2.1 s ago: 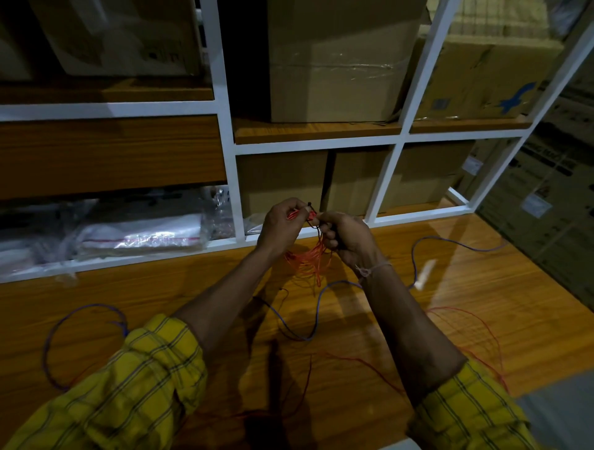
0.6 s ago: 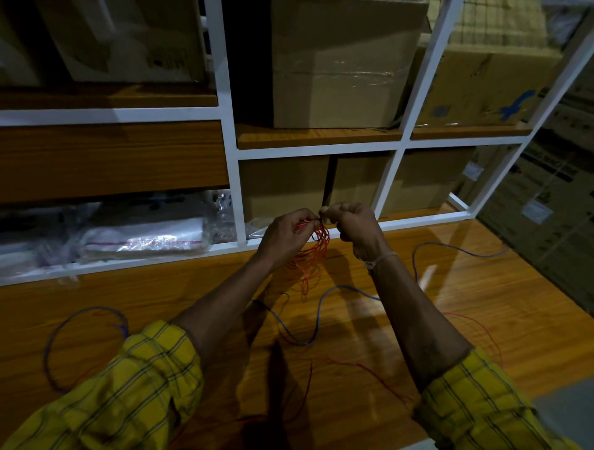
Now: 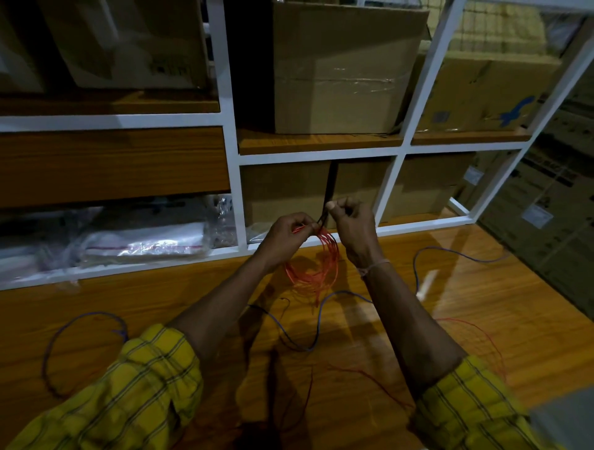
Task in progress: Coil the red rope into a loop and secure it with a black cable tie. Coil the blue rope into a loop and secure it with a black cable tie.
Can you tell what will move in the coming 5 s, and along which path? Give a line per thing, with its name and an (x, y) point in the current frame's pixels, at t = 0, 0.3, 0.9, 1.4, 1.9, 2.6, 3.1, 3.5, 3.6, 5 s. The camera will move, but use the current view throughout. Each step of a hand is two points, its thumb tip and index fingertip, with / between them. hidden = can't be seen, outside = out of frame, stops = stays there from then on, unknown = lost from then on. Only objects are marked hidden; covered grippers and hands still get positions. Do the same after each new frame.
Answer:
coiled red rope: (314, 261) (314, 261) (317, 259) (312, 262) (331, 252) (376, 255) (386, 254) (383, 256) (383, 256) (365, 270)
black cable tie: (324, 216) (325, 220) (326, 218) (338, 212) (353, 224) (379, 230) (392, 230) (392, 231) (392, 232) (366, 248)
blue rope: (316, 336) (316, 336) (316, 336) (316, 336) (316, 336) (316, 336) (316, 336) (316, 336) (316, 336) (244, 296)
left hand: (314, 224)/(316, 232) (324, 218)/(325, 219) (326, 217)/(327, 220) (323, 230)/(321, 235) (329, 222)/(327, 225) (362, 248)/(354, 251) (374, 257)/(375, 252) unknown
right hand: (331, 203)/(330, 213) (327, 209)/(327, 215) (328, 209)/(326, 216) (357, 196)/(351, 200) (365, 197)/(355, 207) (386, 251)/(387, 259) (398, 254)/(394, 253) unknown

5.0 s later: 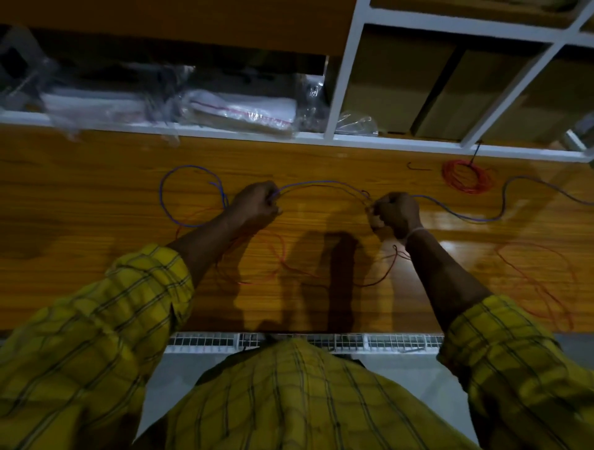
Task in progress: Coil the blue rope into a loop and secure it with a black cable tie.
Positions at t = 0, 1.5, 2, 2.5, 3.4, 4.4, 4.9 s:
blue rope: (325, 183) (248, 220) (242, 171) (231, 175) (240, 180) (237, 150) (277, 71)
left hand: (282, 211)/(274, 204) (216, 188)/(220, 189) (221, 215)/(225, 217) (178, 94)/(194, 104) (209, 37)/(219, 61) (238, 73)/(226, 38) (216, 74)/(225, 101)
right hand: (380, 209)/(375, 214) (258, 229)/(260, 227) (273, 166)/(270, 173) (285, 170)/(277, 173) (307, 184)/(301, 188) (226, 172)/(223, 162) (295, 81)/(277, 81)

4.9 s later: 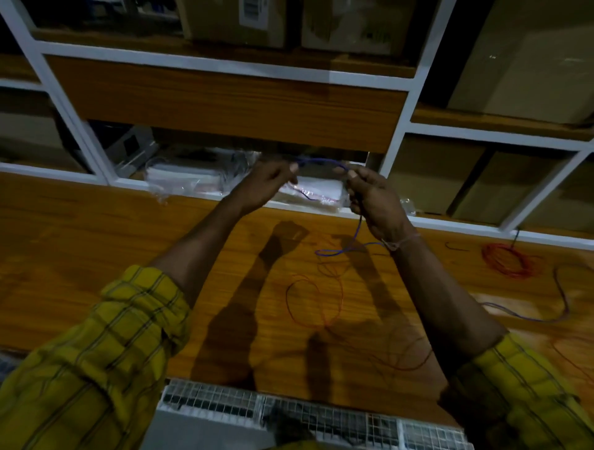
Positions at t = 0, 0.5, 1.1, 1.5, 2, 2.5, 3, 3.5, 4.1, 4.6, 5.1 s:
blue rope: (334, 164) (311, 169) (280, 231) (305, 182) (298, 151) (281, 196) (313, 199) (318, 220) (325, 241) (324, 231) (340, 206)
left hand: (291, 168)/(293, 186) (240, 160)/(235, 161) (288, 157)/(296, 161) (320, 201)/(325, 219) (230, 121)/(231, 120) (263, 151)/(269, 155) (330, 194)/(330, 207) (335, 217)/(327, 224) (338, 212)/(332, 221) (340, 197)/(332, 208) (317, 173)/(318, 182)
right hand: (351, 175)/(336, 174) (382, 185)/(383, 199) (335, 215)/(330, 223) (348, 187)/(352, 201) (391, 194)/(388, 211) (351, 234)/(344, 237) (351, 195)/(351, 210) (360, 230)/(348, 190) (357, 224)/(345, 220) (347, 219)/(355, 228) (364, 218)/(365, 220)

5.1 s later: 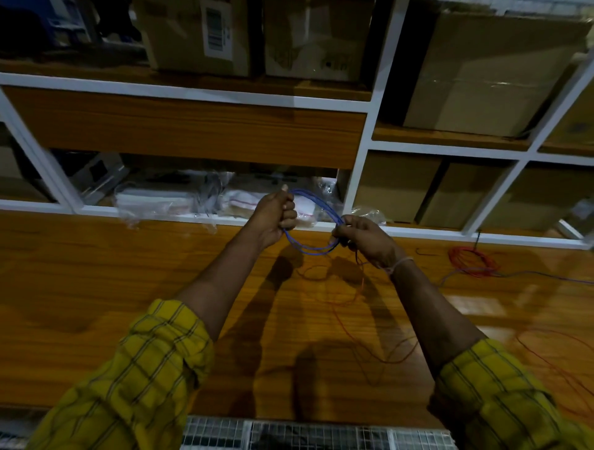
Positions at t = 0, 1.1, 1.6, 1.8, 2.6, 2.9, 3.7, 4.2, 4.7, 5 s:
blue rope: (312, 223) (264, 184) (302, 221) (321, 245) (308, 225) (312, 235) (246, 191) (254, 208) (297, 226) (284, 222)
left hand: (288, 192)/(289, 201) (213, 162)/(225, 168) (312, 195)/(313, 207) (325, 211)/(321, 223) (325, 197)/(329, 207) (330, 207)/(327, 221) (239, 173)/(233, 179) (246, 181)/(254, 191) (315, 203)/(315, 215) (300, 192)/(296, 205)
right hand: (335, 233)/(336, 234) (377, 255)/(375, 264) (344, 221)/(339, 233) (353, 215)/(346, 225) (349, 212)/(339, 220) (357, 209)/(352, 219) (395, 205)/(396, 220) (358, 232)/(350, 234) (334, 200)/(334, 208) (350, 198)/(352, 207)

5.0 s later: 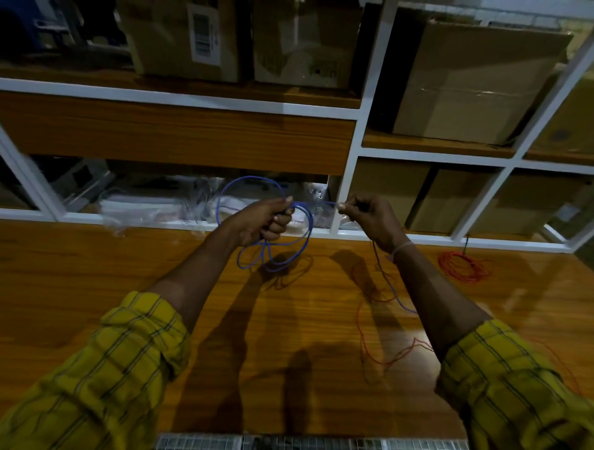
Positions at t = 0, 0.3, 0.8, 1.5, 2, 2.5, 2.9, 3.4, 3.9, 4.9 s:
blue rope: (274, 230) (244, 213) (234, 220) (295, 234) (258, 222) (255, 215) (274, 218) (289, 234) (307, 248) (325, 234)
left hand: (290, 200)/(286, 212) (240, 187)/(237, 195) (218, 195)/(223, 199) (308, 207)/(308, 220) (263, 191)/(262, 204) (243, 189)/(248, 202) (277, 189)/(274, 203) (298, 209)/(291, 220) (326, 218)/(315, 226) (325, 191)/(318, 208)
right hand: (340, 206)/(342, 214) (363, 214)/(363, 222) (354, 233)/(352, 239) (330, 210)/(332, 223) (356, 201)/(354, 215) (361, 205)/(356, 213) (372, 221)/(359, 229) (407, 182)/(409, 178) (327, 238)/(336, 204) (345, 220)/(339, 226)

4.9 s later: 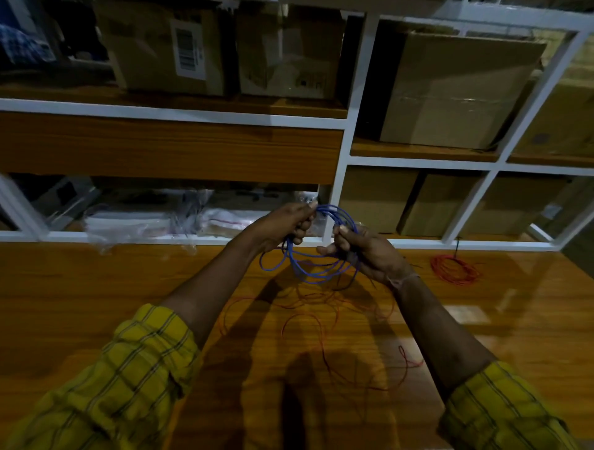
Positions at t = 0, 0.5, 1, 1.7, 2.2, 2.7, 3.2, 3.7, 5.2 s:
blue rope: (317, 246) (326, 243) (327, 225) (360, 221) (370, 218) (371, 234) (381, 258) (384, 250) (395, 243)
left hand: (316, 202)/(309, 219) (313, 204)/(307, 220) (291, 194)/(300, 209) (335, 207)/(344, 218) (357, 230)/(355, 229) (356, 238)/(355, 239) (373, 228)/(370, 240) (366, 215)/(370, 231) (393, 207)/(395, 222)
right hand: (337, 230)/(331, 237) (346, 213)/(336, 231) (358, 212)/(347, 220) (391, 199)/(385, 210) (402, 196)/(396, 208) (399, 208)/(396, 221) (393, 222)/(396, 236) (407, 221)/(405, 234) unknown

